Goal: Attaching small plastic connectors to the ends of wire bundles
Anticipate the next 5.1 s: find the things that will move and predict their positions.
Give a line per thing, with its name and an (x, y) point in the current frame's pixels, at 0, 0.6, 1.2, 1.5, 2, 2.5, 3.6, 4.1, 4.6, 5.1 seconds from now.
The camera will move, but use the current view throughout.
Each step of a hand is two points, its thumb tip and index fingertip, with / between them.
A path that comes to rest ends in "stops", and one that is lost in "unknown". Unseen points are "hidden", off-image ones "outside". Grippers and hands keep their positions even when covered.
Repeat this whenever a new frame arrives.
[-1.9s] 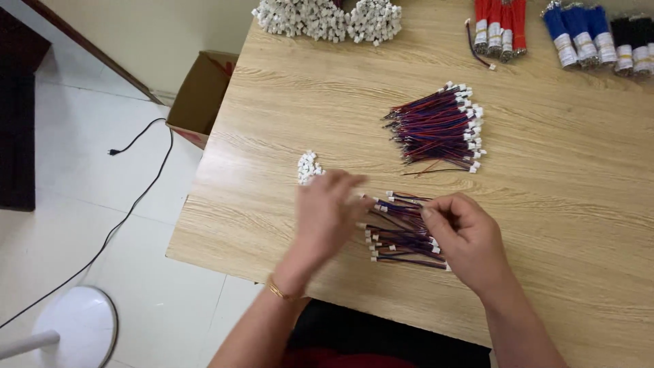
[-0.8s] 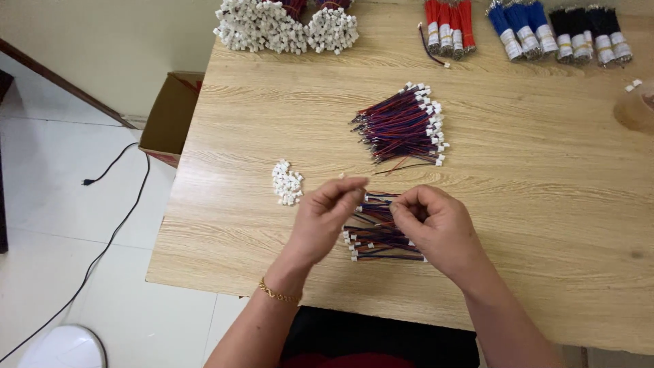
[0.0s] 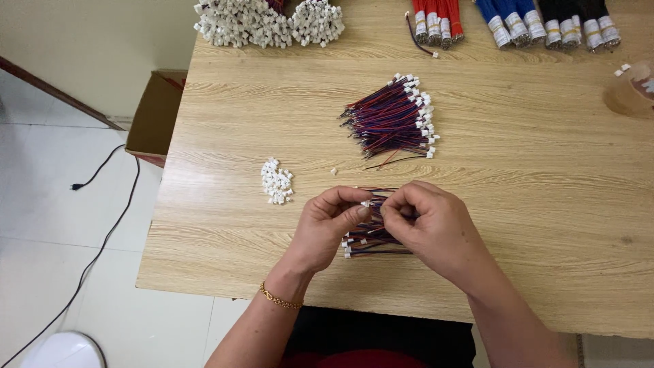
left hand: (370, 211)/(369, 197) (369, 212)/(371, 199) (369, 213)/(370, 201) (364, 212)/(366, 197) (362, 210)/(367, 197) (365, 212)/(368, 200) (371, 213)/(376, 201) (368, 209)/(372, 199) (357, 202)/(361, 194) (364, 207)/(368, 199)

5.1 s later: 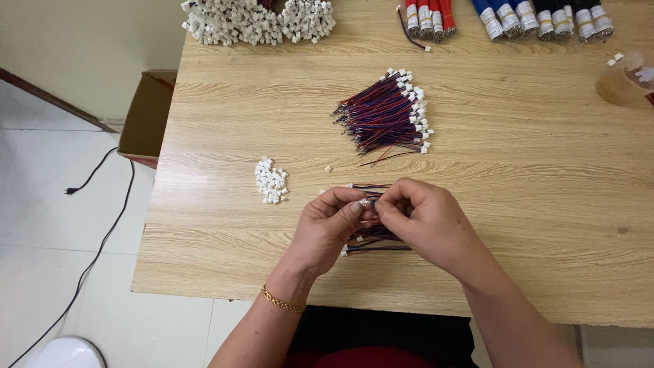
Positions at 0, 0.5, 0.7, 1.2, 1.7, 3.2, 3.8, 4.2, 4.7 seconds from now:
bunch of wires with white connectors on both ends: (374, 231) (374, 231) (374, 231) (374, 231) (374, 231) (379, 213) (554, 166) stops
short red, blue and black wire set: (392, 154) (392, 154) (392, 154) (392, 154) (392, 154) (392, 154) (392, 154) (391, 151) (403, 143)
left hand: (359, 204)/(363, 196) (365, 209)/(368, 199) (367, 212)/(370, 204) (365, 208)/(367, 201) (356, 201)/(361, 194) (330, 199)/(328, 179) (383, 187)/(385, 169) (372, 188)/(371, 167) (360, 173)/(365, 158)
right hand: (378, 209)/(382, 213) (381, 209)/(383, 211) (376, 210)/(382, 213) (378, 209)/(376, 206) (372, 209)/(370, 208) (362, 234)/(361, 200) (485, 157)/(489, 144) (409, 160)/(411, 154) (448, 156)/(449, 149)

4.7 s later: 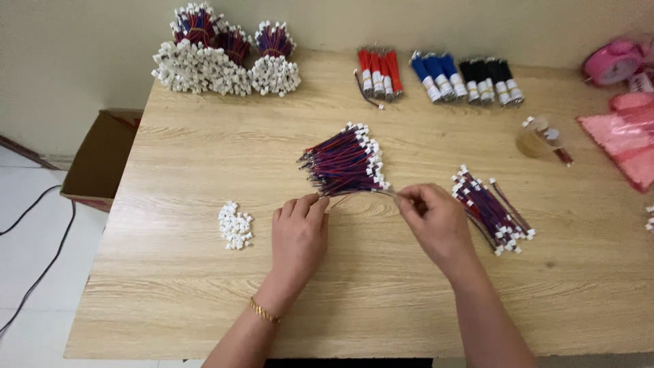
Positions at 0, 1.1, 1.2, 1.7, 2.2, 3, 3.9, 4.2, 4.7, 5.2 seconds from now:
short red, blue and black wire set: (362, 191) (350, 242) (349, 246) (369, 241) (372, 234) (355, 238) (340, 260) (348, 244) (353, 246) (349, 249)
small white plastic connector: (293, 210) (293, 210) (293, 210) (293, 210) (293, 210) (293, 210) (293, 210) (293, 210) (311, 222) (333, 238)
left hand: (324, 216)/(328, 202) (351, 248)/(356, 230) (358, 246)/(365, 230) (359, 244)/(363, 242) (339, 236)/(342, 236) (342, 234)/(342, 231) (323, 261)/(328, 258) (299, 220)/(288, 203) (328, 227)/(328, 222) (329, 239)/(334, 231)
right hand: (402, 200)/(402, 194) (386, 234)/(388, 218) (377, 239)/(380, 221) (386, 234)/(388, 217) (396, 228)/(402, 208) (369, 239)/(365, 239) (344, 262)/(345, 266) (352, 246)/(351, 247) (357, 248)/(358, 251) (355, 250)/(359, 254)

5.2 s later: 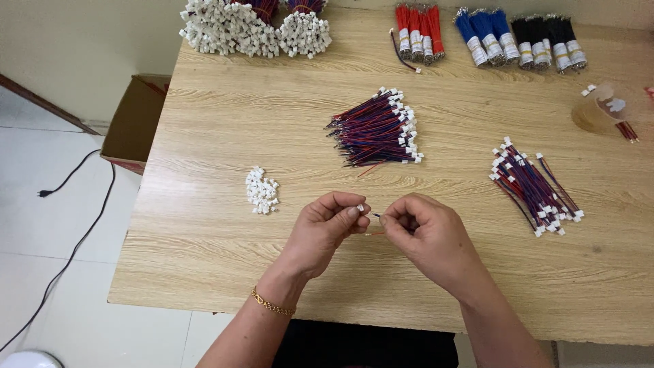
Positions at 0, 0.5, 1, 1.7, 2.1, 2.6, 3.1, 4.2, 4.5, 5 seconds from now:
short red, blue and black wire set: (380, 217) (380, 218) (382, 218) (385, 218) (386, 218) (385, 217) (386, 218) (387, 217) (407, 213) (497, 202)
small white plastic connector: (361, 208) (367, 213) (371, 215) (375, 216) (376, 216) (379, 218) (374, 212) (377, 216) (392, 212) hidden
left hand: (356, 209)/(361, 200) (361, 214)/(367, 205) (365, 215)/(370, 208) (369, 214)/(377, 209) (370, 214)/(377, 208) (375, 218)/(381, 212) (368, 210)/(373, 205) (373, 217)/(377, 210) (386, 218)/(390, 207) (367, 214)/(373, 198)
right hand: (383, 221)/(388, 224) (384, 221)/(389, 225) (387, 222)/(391, 224) (390, 221)/(394, 223) (392, 220)/(391, 223) (385, 220)/(389, 226) (384, 227)/(383, 224) (387, 216)/(391, 225) (405, 219)/(405, 214) (409, 154)/(408, 148)

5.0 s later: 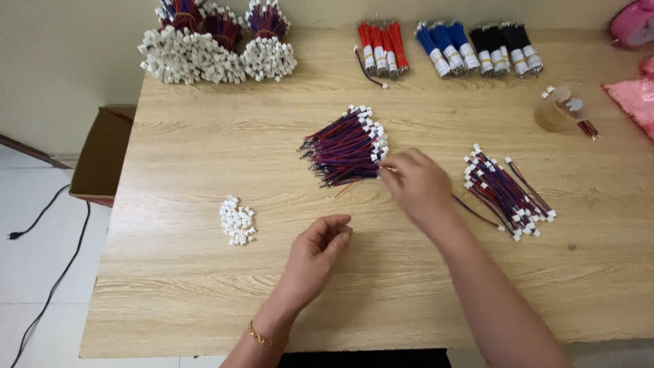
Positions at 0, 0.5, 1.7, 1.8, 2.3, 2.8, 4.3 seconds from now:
short red, blue and black wire set: hidden (349, 169) (353, 240) (353, 242) (352, 236) (352, 232) (352, 244)
left hand: (345, 237)/(349, 220) (334, 225)/(329, 197) (348, 244)/(350, 247) (346, 246)/(348, 247) (336, 232)/(342, 234) (336, 233)/(341, 231) (253, 221)/(253, 204)
right hand: (382, 172)/(381, 165) (375, 167)/(374, 156) (360, 240)/(357, 235) (359, 243)/(358, 242) (362, 243)/(363, 243) (365, 235)/(361, 222) (356, 248)/(355, 249)

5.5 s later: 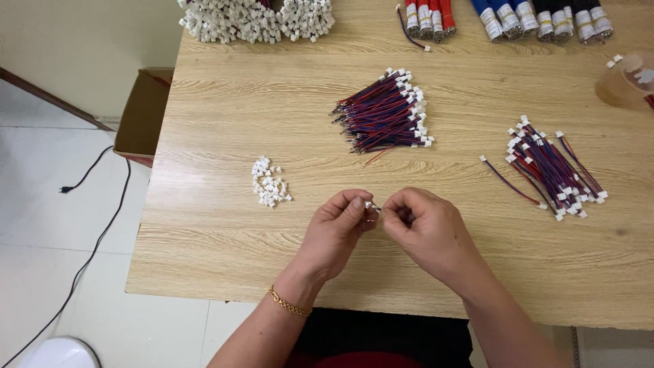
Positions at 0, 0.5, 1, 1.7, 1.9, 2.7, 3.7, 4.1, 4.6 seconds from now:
short red, blue and black wire set: (378, 210) (380, 208) (379, 209) (373, 202) (373, 202) (380, 201) (470, 174) (516, 178) (516, 178)
small white plastic connector: (368, 204) (372, 207) (375, 211) (367, 201) (368, 202) (373, 202) (450, 171) hidden hidden
left hand: (360, 200)/(370, 197) (363, 203)/(371, 198) (369, 207)/(374, 203) (358, 200)/(367, 197) (360, 199)/(369, 197) (366, 199)/(371, 195) (366, 201)/(362, 178) (362, 201)/(363, 186) (357, 190)/(360, 173)
right hand: (383, 215)/(387, 217) (386, 214)/(388, 216) (383, 215)/(385, 214) (375, 213)/(373, 209) (378, 211)/(381, 211) (391, 201)/(390, 209) (457, 179)/(461, 175) (427, 122)/(428, 113) (425, 124)/(433, 116)

